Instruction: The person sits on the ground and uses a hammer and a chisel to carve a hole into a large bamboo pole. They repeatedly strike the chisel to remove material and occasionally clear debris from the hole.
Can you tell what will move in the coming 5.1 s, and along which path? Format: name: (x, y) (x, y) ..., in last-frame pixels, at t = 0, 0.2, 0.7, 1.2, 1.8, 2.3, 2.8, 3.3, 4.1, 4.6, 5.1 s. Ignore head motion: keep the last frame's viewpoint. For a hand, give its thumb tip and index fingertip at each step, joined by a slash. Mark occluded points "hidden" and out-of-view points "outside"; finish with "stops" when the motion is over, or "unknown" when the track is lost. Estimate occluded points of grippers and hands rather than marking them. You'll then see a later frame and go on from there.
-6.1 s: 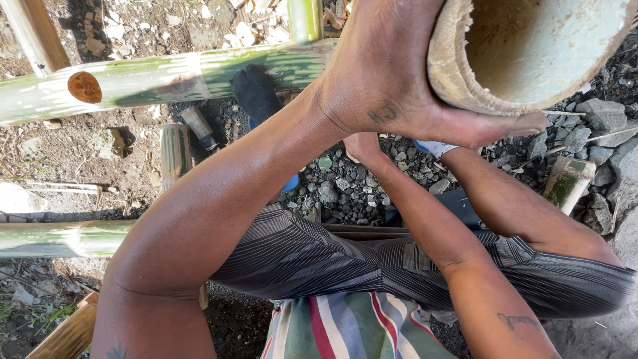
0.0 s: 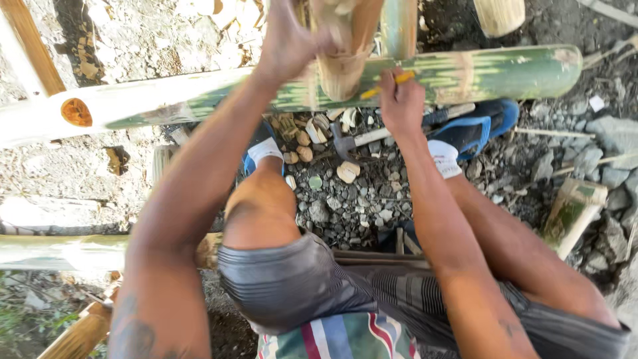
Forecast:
tan hollow bamboo section: (344, 45) (357, 24) (266, 36) (221, 58) (254, 41) stops
yellow pencil: (387, 85) (383, 105) (311, 150) stops
claw hammer: (389, 132) (389, 132) (389, 132) (390, 132) (408, 121) (396, 126) (400, 119) (407, 108) (242, 70) (251, 64) (280, 83)
wooden-handled chisel: (180, 137) (180, 137) (180, 137) (180, 137) (203, 137) (184, 77) (289, 50) (300, 50) (279, 71) (285, 63) (289, 76)
left hand: (338, 63)/outside (367, 65)/(329, 4) (263, 19)/(247, 7) (195, 64)/(186, 55) (220, 154)/(193, 149) (203, 90)/(195, 73) (301, 53)/(292, 39) (318, 58)/(310, 49) (289, 66)/(285, 59) (303, 63)/(300, 56) (306, 68)/(295, 55)
right hand: (387, 74)/(384, 86) (387, 92)/(382, 105) (325, 142)/(331, 130) (369, 143)/(364, 132) (391, 126)/(398, 106) (385, 125)/(397, 103) (389, 121)/(388, 112) (395, 102)/(397, 102) (212, 112)/(229, 81) (243, 98)/(255, 64) (261, 98)/(275, 80)

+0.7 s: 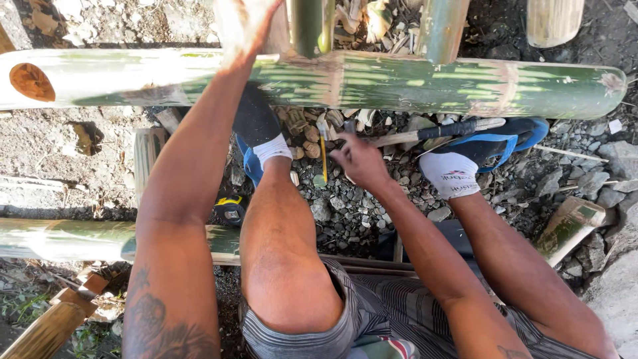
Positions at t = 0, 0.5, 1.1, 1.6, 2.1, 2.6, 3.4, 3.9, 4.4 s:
tan hollow bamboo section: (276, 25) (222, 54) (266, 38) stops
claw hammer: (404, 137) (403, 142) (432, 144) (414, 142) (419, 134) (435, 132) (285, 139) (280, 99) (311, 120)
wooden-handled chisel: (169, 120) (169, 120) (190, 128) (175, 76) (310, 56) (326, 57) (300, 80) (304, 65) (309, 81)
left hand: (275, 3)/outside (188, 59)/(175, 45) (211, 151)/(180, 144) (202, 102)/(190, 77) (328, 67)/(318, 48) (348, 77)/(339, 64) (313, 83)/(309, 75) (326, 75)/(323, 65) (329, 81)/(317, 64)
right hand: (334, 153)/(341, 138) (380, 154)/(376, 141) (418, 156)/(427, 131) (406, 145)/(422, 123) (410, 140)/(410, 129) (428, 132)/(429, 131) (251, 223)/(279, 190) (273, 160)/(293, 121) (293, 157)/(314, 135)

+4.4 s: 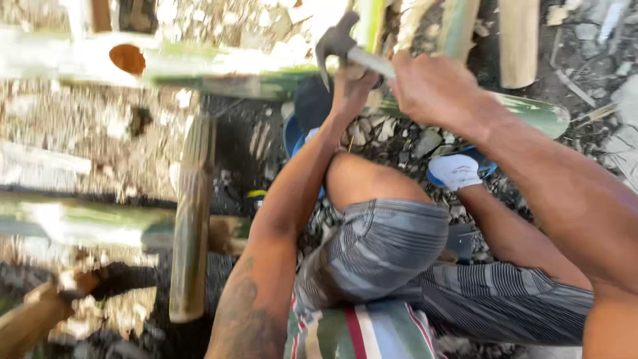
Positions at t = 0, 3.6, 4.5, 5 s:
claw hammer: (389, 70) (504, 161) (590, 188) outside
wooden-handled chisel: (357, 72) (425, 82) (515, 77) (509, 88)
left hand: (379, 68)/(372, 54) (464, 76)/(458, 75) (485, 103)/(503, 78) (482, 110)/(494, 82)
right hand: (394, 75)/(408, 62) (486, 161)/(488, 165) (436, 154)/(437, 159) (535, 153)/(532, 149)

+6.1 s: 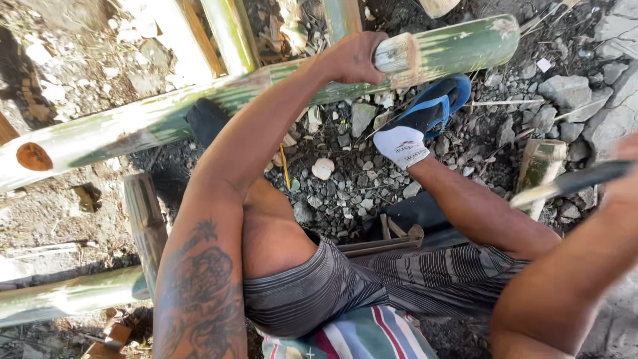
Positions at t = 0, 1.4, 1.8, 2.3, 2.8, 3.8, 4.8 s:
claw hammer: (593, 177) (386, 140) (373, 138) (372, 116) (253, 95) (138, 102) outside
wooden-handled chisel: (389, 55) (266, 46) (251, 57) (231, 68) (258, 80) (229, 74) hidden
left hand: (380, 80)/(385, 57) (246, 30)/(245, 29) (231, 37)/(233, 46) (246, 57)/(243, 58) (261, 59)/(260, 55) (257, 73)/(245, 61) (267, 72)/(256, 58)
right hand: (461, 120)/(465, 114) (375, 149)/(376, 144) (362, 151)/(364, 145) (361, 124)/(365, 126) (272, 111)/(272, 89) (180, 127)/(177, 105) (115, 165)/(33, 143)

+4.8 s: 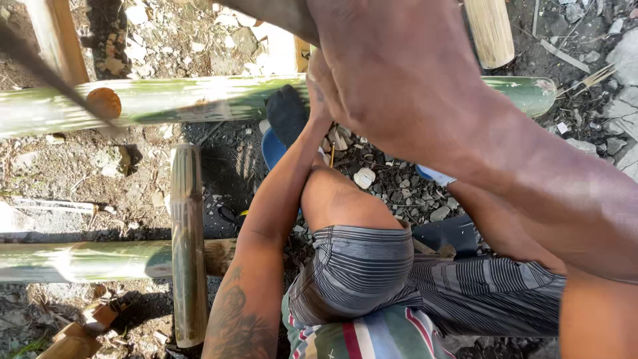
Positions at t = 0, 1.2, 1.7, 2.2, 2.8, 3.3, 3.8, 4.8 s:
claw hammer: (274, 15) (433, 166) (435, 164) (568, 128) (561, 129) (620, 140) (615, 143) (451, 123)
wooden-handled chisel: hidden hidden hidden (428, 59) (444, 62) (445, 61) (443, 59) (424, 65)
right hand: (330, 65)/(333, 11) (420, 172)/(423, 171) (423, 169)/(426, 167) (536, 109)/(539, 105) (512, 105)/(522, 95) (565, 95)/(580, 82) (604, 99)/(621, 88) (444, 132)/(447, 128)

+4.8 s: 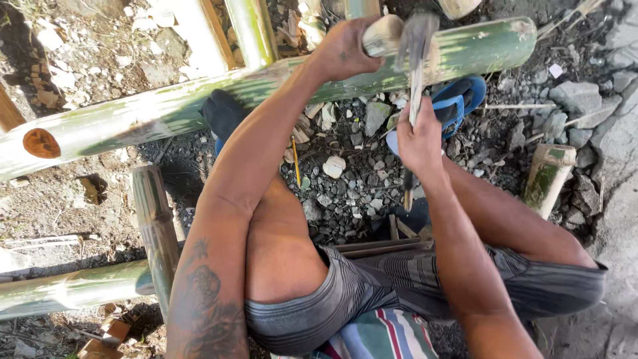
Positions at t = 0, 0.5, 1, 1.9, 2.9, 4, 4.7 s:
claw hammer: (415, 105) (418, 142) (390, 148) (385, 146) hidden hidden (302, 98)
wooden-handled chisel: (377, 38) (345, 39) (311, 39) (257, 73) (267, 59) (270, 70) (279, 79)
right hand: (407, 116)/(411, 111) (404, 146)/(408, 143) (379, 155)/(381, 153) (374, 150)/(376, 147) (316, 90)/(319, 76) (312, 59)/(299, 20) (322, 106)/(318, 92)

